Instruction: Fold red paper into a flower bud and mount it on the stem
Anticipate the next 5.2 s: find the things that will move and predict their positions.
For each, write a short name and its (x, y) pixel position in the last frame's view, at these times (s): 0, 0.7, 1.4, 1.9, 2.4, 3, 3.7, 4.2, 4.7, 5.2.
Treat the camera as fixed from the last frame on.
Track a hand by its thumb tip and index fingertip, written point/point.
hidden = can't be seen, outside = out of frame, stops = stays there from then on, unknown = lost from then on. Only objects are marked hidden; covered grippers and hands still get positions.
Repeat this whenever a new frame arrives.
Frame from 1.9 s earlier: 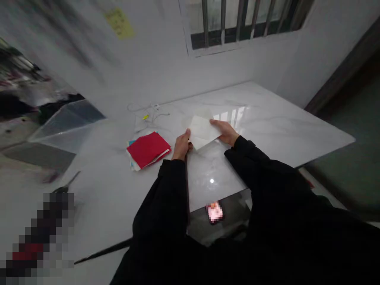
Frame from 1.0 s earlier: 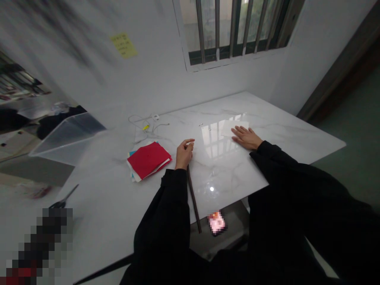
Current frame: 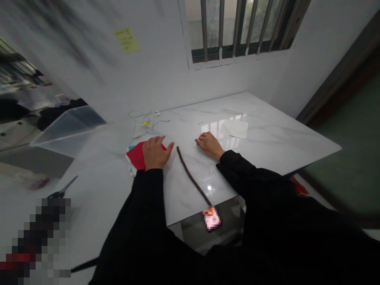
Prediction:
brown stem: (192, 178) (192, 178) (192, 178) (192, 178) (192, 178) (192, 178) (192, 178) (190, 188) stops
red paper with pointed flaps: (142, 155) (147, 156) (147, 155) (146, 136) (191, 136) (186, 137) (185, 134) (185, 134) (189, 136) (193, 134)
left hand: (172, 143)/(166, 137) (164, 151)/(156, 145) (158, 151)/(153, 143) (144, 138)/(142, 136) unknown
right hand: (195, 140)/(197, 145) (202, 132)/(200, 140) (204, 131)/(201, 139) (205, 131)/(202, 139) (201, 129)/(200, 139) (198, 136)/(202, 142) (200, 152)/(194, 149) (191, 161)/(186, 160) (195, 134)/(197, 133) (200, 127)/(202, 128)

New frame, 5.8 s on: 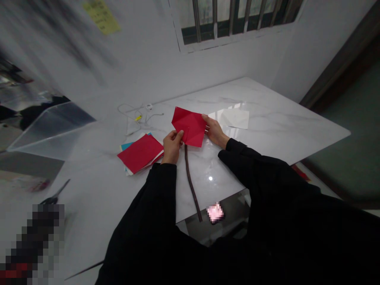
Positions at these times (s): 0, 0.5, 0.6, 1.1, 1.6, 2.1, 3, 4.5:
right hand: (203, 111)/(197, 118) (209, 108)/(200, 118) (208, 109)/(200, 118) (204, 110)/(200, 120) (203, 110)/(199, 119) (202, 110)/(197, 120) (193, 123)/(194, 127) (190, 131)/(191, 132)

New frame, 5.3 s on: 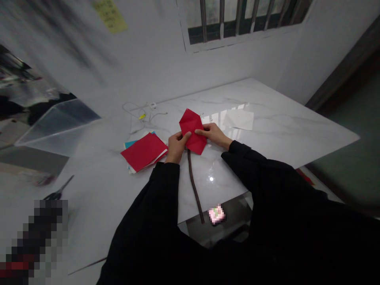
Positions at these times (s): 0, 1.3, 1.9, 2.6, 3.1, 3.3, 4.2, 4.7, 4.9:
red paper with pointed flaps: (193, 131) (193, 133) (186, 131) (183, 130) (193, 132) (195, 134) (192, 132) stops
left hand: (192, 132)/(192, 131) (195, 133)/(193, 134) (187, 130)/(186, 131) (185, 129)/(183, 130) (193, 132)/(192, 133) (197, 134)/(196, 134) (193, 132)/(192, 133) stops
right hand: (193, 131)/(195, 133) (197, 123)/(200, 129) (194, 127)/(200, 138) (192, 131)/(204, 140) (200, 118)/(199, 130) (200, 117)/(204, 128) (192, 130)/(194, 133) stops

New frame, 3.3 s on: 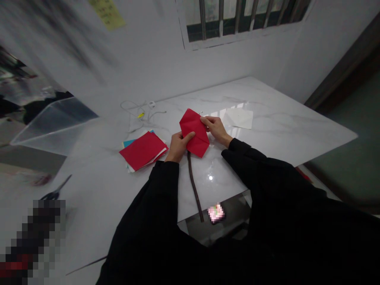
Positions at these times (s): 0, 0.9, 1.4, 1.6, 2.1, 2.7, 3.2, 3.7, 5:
red paper with pointed flaps: (194, 133) (191, 131) (191, 131) (193, 128) (196, 125) (197, 118) (198, 119) (195, 124) (186, 124)
left hand: (196, 132)/(195, 133) (192, 130)/(191, 132) (192, 131)/(192, 132) (193, 130)/(192, 131) (190, 128)/(189, 128) (197, 132)/(194, 132) (192, 129)/(188, 129) (191, 129)/(180, 119) (185, 128)/(178, 127)
right hand: (200, 116)/(203, 127) (191, 129)/(193, 132) (192, 129)/(194, 131) (193, 127)/(194, 129) (193, 126)/(196, 128) (195, 122)/(197, 124) (194, 124)/(197, 125) (191, 130)/(195, 129) (190, 141)/(194, 142)

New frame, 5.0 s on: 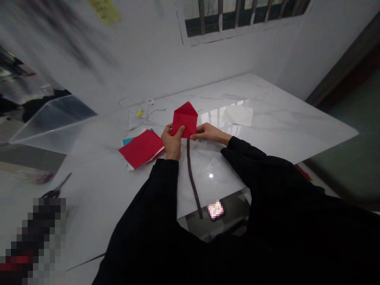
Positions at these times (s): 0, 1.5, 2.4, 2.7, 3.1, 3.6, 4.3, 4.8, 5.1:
right hand: (189, 138)/(193, 140) (190, 135)/(192, 136) (189, 129)/(197, 134) (189, 132)/(196, 135) (190, 131)/(194, 134) (189, 129)/(195, 133) (189, 129)/(195, 134) (189, 133)/(194, 138) (189, 131)/(194, 135)

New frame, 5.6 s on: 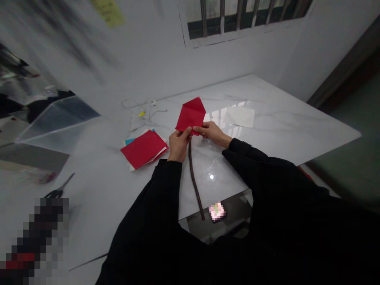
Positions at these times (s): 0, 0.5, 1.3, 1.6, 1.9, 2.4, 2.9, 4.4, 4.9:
red paper with pointed flaps: (191, 117) (196, 128) (193, 128) (194, 129) (196, 130) (193, 130) (187, 127) stops
right hand: (192, 128)/(195, 131) (204, 111)/(203, 120) (196, 126)/(198, 129) (196, 127)/(196, 128) (195, 128)/(196, 130) (194, 129)/(196, 132) (194, 133)/(195, 134) (196, 121)/(201, 123) (194, 127)/(200, 131)

